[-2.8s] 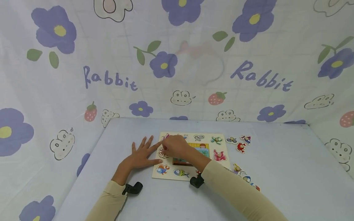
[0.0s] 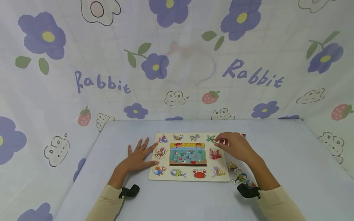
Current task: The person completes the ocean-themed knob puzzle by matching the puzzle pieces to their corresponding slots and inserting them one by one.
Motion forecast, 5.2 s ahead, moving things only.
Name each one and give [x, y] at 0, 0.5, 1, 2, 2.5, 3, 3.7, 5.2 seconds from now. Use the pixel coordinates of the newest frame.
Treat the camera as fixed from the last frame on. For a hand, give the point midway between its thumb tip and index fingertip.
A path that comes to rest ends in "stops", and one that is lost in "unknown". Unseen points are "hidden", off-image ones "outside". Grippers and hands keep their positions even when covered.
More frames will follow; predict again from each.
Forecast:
right hand: [215, 141] [224, 138] [231, 140] [235, 142] [236, 143] [237, 142] [232, 141] [230, 143]

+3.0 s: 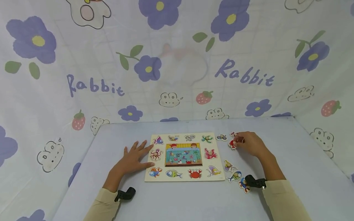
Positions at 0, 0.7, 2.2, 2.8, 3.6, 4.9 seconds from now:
red crab puzzle piece: [233, 144] [228, 142] [227, 144] [211, 150] [198, 165] [194, 173]
right hand: [232, 141] [227, 140] [225, 142] [211, 146] [199, 161] [195, 169]

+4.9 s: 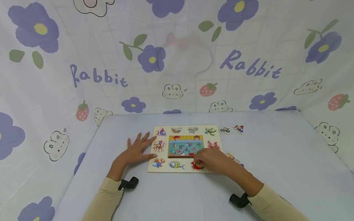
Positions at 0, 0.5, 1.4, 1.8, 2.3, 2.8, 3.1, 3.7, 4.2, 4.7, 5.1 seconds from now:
purple and yellow fish puzzle piece: [231, 157] [231, 157] [231, 157] [232, 158] [231, 159] [232, 157] [233, 156] [234, 156] [231, 153] [225, 156] [220, 160]
right hand: [198, 162] [201, 157] [230, 149] [229, 151] [228, 153] [231, 151] [233, 151] [233, 151] [232, 150] [225, 152] [220, 155]

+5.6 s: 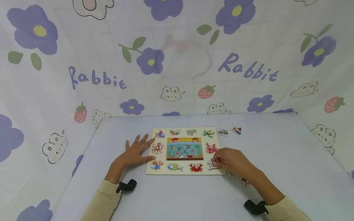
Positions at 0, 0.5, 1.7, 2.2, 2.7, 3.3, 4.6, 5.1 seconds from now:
triangular red and blue fish puzzle piece: [237, 131] [237, 131] [237, 131] [237, 130] [237, 130] [237, 130] [231, 128] [225, 129]
right hand: [214, 159] [213, 160] [227, 140] [234, 128] [234, 129] [234, 128] [230, 127] [225, 128]

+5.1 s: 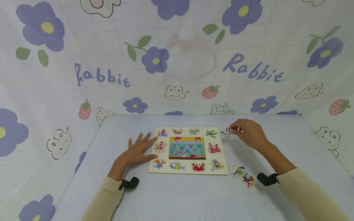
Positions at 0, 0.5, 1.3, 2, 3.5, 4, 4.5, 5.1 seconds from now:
triangular red and blue fish puzzle piece: [228, 130] [214, 130] [183, 129] [167, 132] [161, 134] stops
right hand: [228, 129] [215, 129] [187, 127] [172, 130] [165, 132] [171, 129] [189, 125] [212, 125]

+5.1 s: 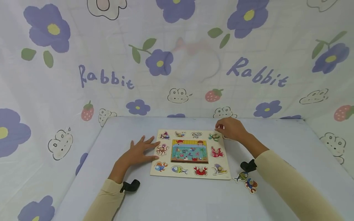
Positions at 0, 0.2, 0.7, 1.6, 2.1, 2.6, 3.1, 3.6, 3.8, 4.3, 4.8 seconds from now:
gray eel puzzle piece: hidden hidden [228, 136] [229, 138] [229, 137] [227, 132] [220, 131] [210, 131] [206, 131] [200, 134] [197, 134]
right hand: [215, 128] [221, 130] [227, 134] [227, 135] [228, 134] [226, 130] [220, 129] [210, 130] [207, 130] [201, 132] [200, 132]

